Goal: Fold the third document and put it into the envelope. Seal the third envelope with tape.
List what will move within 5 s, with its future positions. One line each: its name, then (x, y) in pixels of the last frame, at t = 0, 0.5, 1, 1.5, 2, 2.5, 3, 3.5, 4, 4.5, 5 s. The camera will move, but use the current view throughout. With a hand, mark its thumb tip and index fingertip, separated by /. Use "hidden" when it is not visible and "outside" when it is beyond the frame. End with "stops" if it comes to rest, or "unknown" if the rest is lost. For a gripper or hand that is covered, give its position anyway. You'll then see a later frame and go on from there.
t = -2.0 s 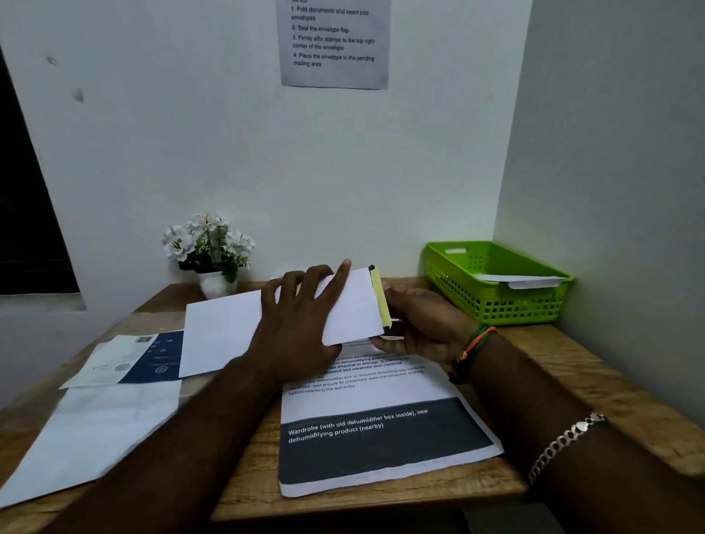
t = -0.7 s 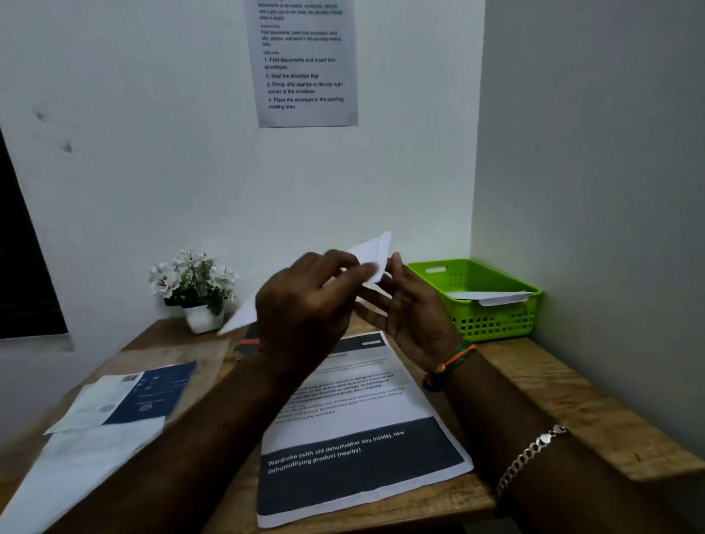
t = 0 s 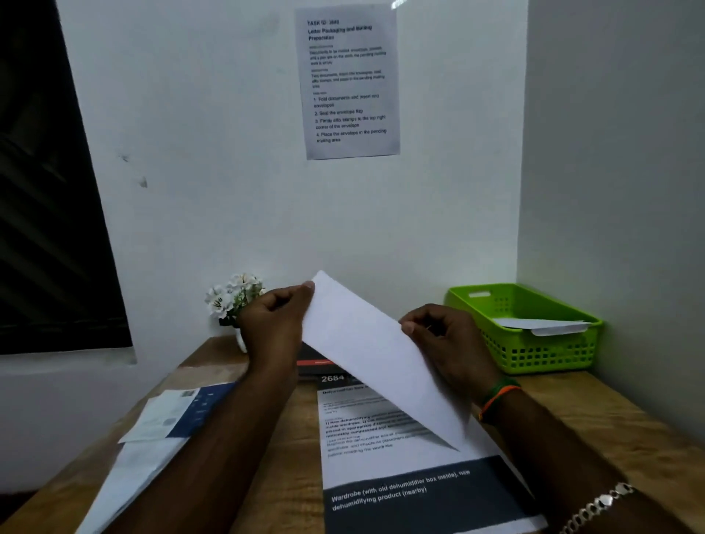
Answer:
long white envelope: (380, 355) (370, 383) (366, 392) (358, 400) stops
roll of stamps: hidden (423, 344) (423, 344) (423, 344) (427, 339) (387, 343) (390, 349) (375, 337) (387, 340) (424, 349) hidden
left hand: (310, 287)/(307, 293) (296, 351)/(293, 348) (285, 376)/(290, 364) (346, 399)/(344, 385) (370, 361)/(372, 353) (381, 340)/(389, 326) (382, 341)/(388, 325) (365, 343)/(375, 322) (372, 340)/(386, 328) (403, 395)/(393, 376) (393, 342)/(389, 352)
right hand: (406, 327)/(405, 329) (418, 367)/(423, 365) (425, 370)/(434, 365) (453, 337)/(442, 330) (436, 346)/(435, 346) (394, 337)/(396, 338) (396, 335)/(394, 336) (402, 317)/(401, 321) (402, 330)/(402, 331) (435, 352)/(429, 351) (401, 335)/(400, 337)

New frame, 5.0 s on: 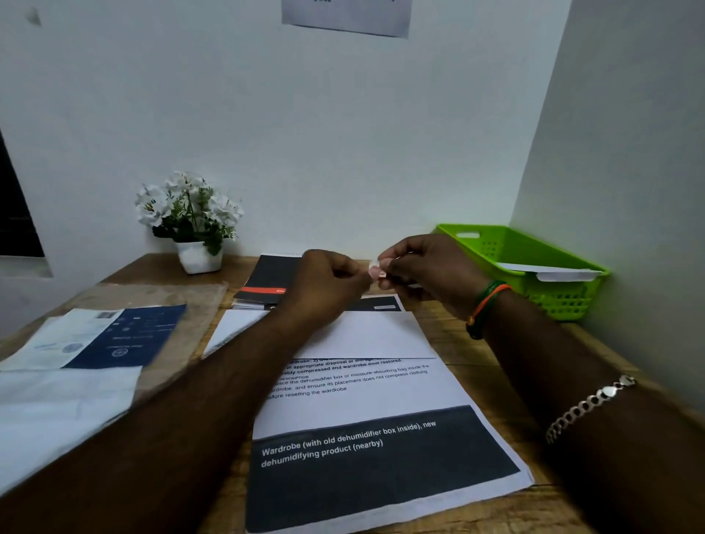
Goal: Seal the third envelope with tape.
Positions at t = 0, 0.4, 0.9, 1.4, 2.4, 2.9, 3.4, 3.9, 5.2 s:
long white envelope: (325, 336) (325, 336) (325, 336) (325, 336) (325, 336) (309, 338) (324, 341) stops
small red and white stamp: (376, 271) (371, 275) (381, 284) (379, 275) (389, 274) (407, 305) (404, 311) (401, 310) (403, 316)
left hand: (374, 273)/(368, 285) (354, 283)/(358, 286) (367, 285)/(369, 294) (369, 280)/(369, 286) (380, 281)/(383, 288) (406, 333)/(397, 294) (407, 336)/(395, 302) (405, 335)/(402, 310) (406, 337)/(391, 312)
right hand: (385, 266)/(383, 268) (388, 259)/(382, 261) (390, 272)/(381, 268) (394, 275)/(390, 269) (388, 270)/(396, 280) (407, 305)/(418, 312) (399, 315)/(416, 315) (402, 316)/(412, 314) (414, 310)/(401, 312)

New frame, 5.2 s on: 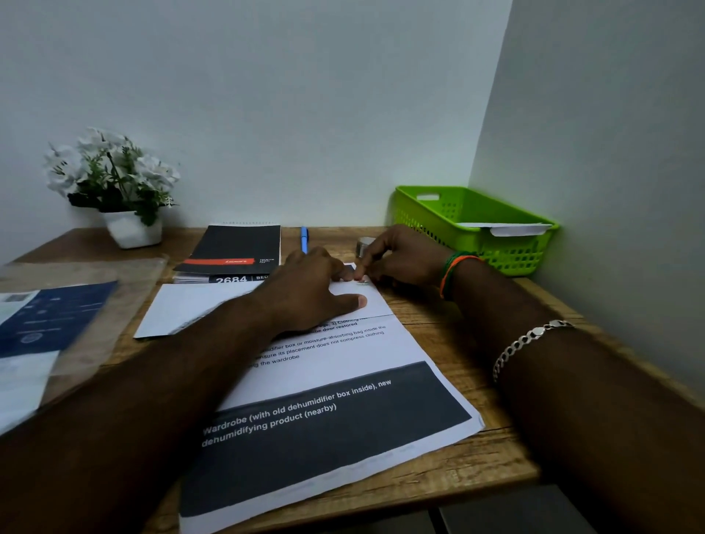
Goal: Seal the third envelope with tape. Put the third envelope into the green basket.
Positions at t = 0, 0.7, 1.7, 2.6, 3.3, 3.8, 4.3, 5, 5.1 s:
long white envelope: (248, 305) (248, 305) (248, 305) (248, 305) (248, 305) (248, 305) (275, 277) (531, 136) (566, 157)
small red and white stamp: (360, 279) (360, 279) (360, 279) (360, 279) (360, 279) (363, 258) (367, 232) (603, 176) (630, 188)
left hand: (364, 299)/(349, 275) (362, 299)/(349, 269) (363, 299)/(340, 258) (359, 299)/(355, 275) (360, 299)/(350, 275) (322, 307)/(303, 271) (304, 246)/(299, 245) (364, 225)/(349, 179) (350, 256)/(333, 234)
right hand: (371, 272)/(358, 275) (370, 265)/(387, 272) (351, 278)/(380, 269) (366, 277)/(384, 274) (372, 275)/(383, 275) (346, 281)/(360, 272) (362, 236)/(387, 237) (576, 207)/(586, 197) (591, 212)/(607, 198)

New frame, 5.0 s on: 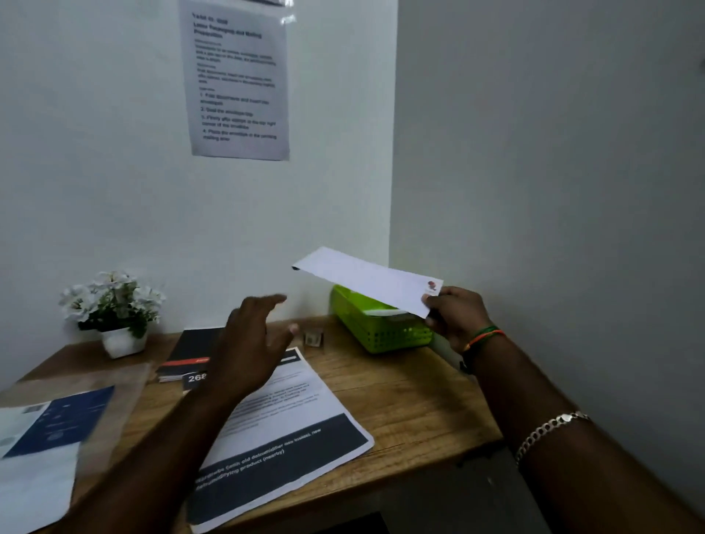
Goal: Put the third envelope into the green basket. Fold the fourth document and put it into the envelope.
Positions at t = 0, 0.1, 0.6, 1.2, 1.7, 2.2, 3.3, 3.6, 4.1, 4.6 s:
long white envelope: (369, 281) (394, 286) (411, 307) (389, 310) (383, 310) (392, 312) stops
small red and white stamp: (432, 286) (450, 291) hidden hidden hidden hidden hidden hidden hidden hidden
printed document with dark bands: (273, 424) (273, 424) (273, 424) (273, 424) (273, 424) (272, 425) (272, 408) (276, 423) stops
left hand: (295, 329)/(285, 300) (288, 349)/(278, 334) (265, 405)/(259, 387) (264, 404)/(260, 386) (263, 397)/(257, 379) (232, 393)/(213, 364) (230, 360)/(222, 355) (239, 343)/(231, 372) (239, 388)/(241, 373) (250, 388)/(244, 380)
right hand: (424, 304)/(426, 299) (437, 305)/(440, 297) (434, 306)/(433, 304) (399, 300)/(412, 322) (395, 293)/(410, 320) (281, 365)/(280, 346) (290, 340)/(289, 337) (290, 362)/(291, 366) (292, 374)/(290, 363) (292, 377)/(286, 368)

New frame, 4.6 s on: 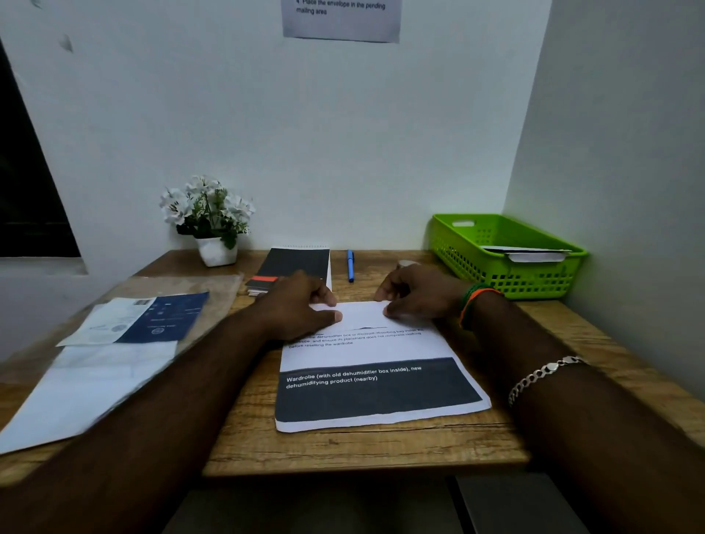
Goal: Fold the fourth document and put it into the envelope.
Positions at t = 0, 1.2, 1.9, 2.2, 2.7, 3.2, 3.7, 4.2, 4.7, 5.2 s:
printed document with dark bands: (372, 361) (354, 336) (339, 330) (340, 322) (346, 335) (347, 333) (353, 328) (365, 314) (343, 311) (340, 299)
left hand: (340, 316)/(333, 306) (346, 263)/(334, 270) (324, 259)/(316, 261) (320, 255)/(315, 257) (350, 286)/(318, 300) (333, 318)/(330, 302) (347, 297)/(342, 286) (308, 256)/(302, 269) (330, 270)/(321, 273) (327, 268)/(319, 268)
right hand: (387, 311)/(380, 300) (363, 270)/(369, 271) (383, 272)/(392, 271) (406, 268)/(412, 271) (391, 301)/(394, 298) (361, 311)/(365, 303) (364, 290)/(370, 289) (381, 272)/(388, 272) (378, 275)/(385, 275) (382, 272)/(389, 266)

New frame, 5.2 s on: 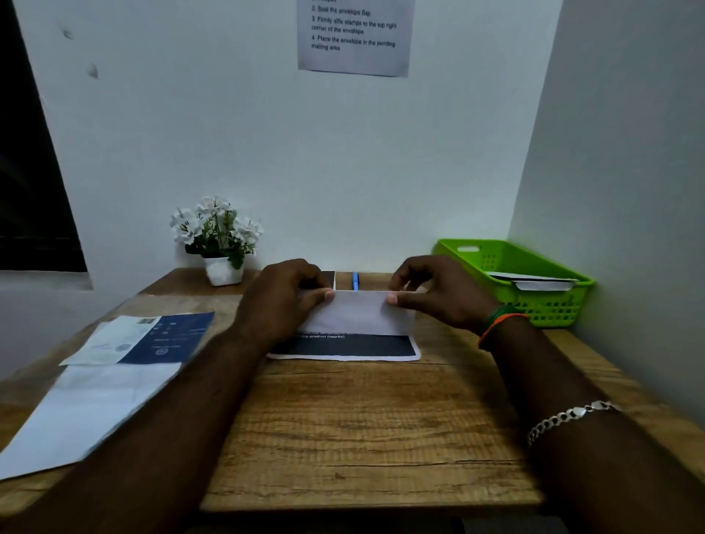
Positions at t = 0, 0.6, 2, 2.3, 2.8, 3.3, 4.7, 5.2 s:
printed document with dark bands: (347, 324) (353, 342) (377, 320) (359, 324) (351, 347) (336, 359) stops
white envelope with end flap: (91, 412) (91, 412) (91, 412) (91, 412) (91, 412) (91, 412) (189, 294) (275, 300)
left hand: (334, 292)/(326, 292) (335, 349)/(330, 341) (317, 273)/(317, 277) (333, 296)/(335, 302) (329, 325)/(331, 322) (248, 333)/(250, 336) (39, 332)/(93, 320) (223, 249)/(233, 241)
right hand: (389, 297)/(396, 291) (396, 360)/(395, 346) (394, 298)/(401, 301) (390, 302)/(403, 307) (395, 321)/(395, 318) (327, 332)/(325, 334) (279, 222)/(257, 242) (374, 301)/(386, 277)

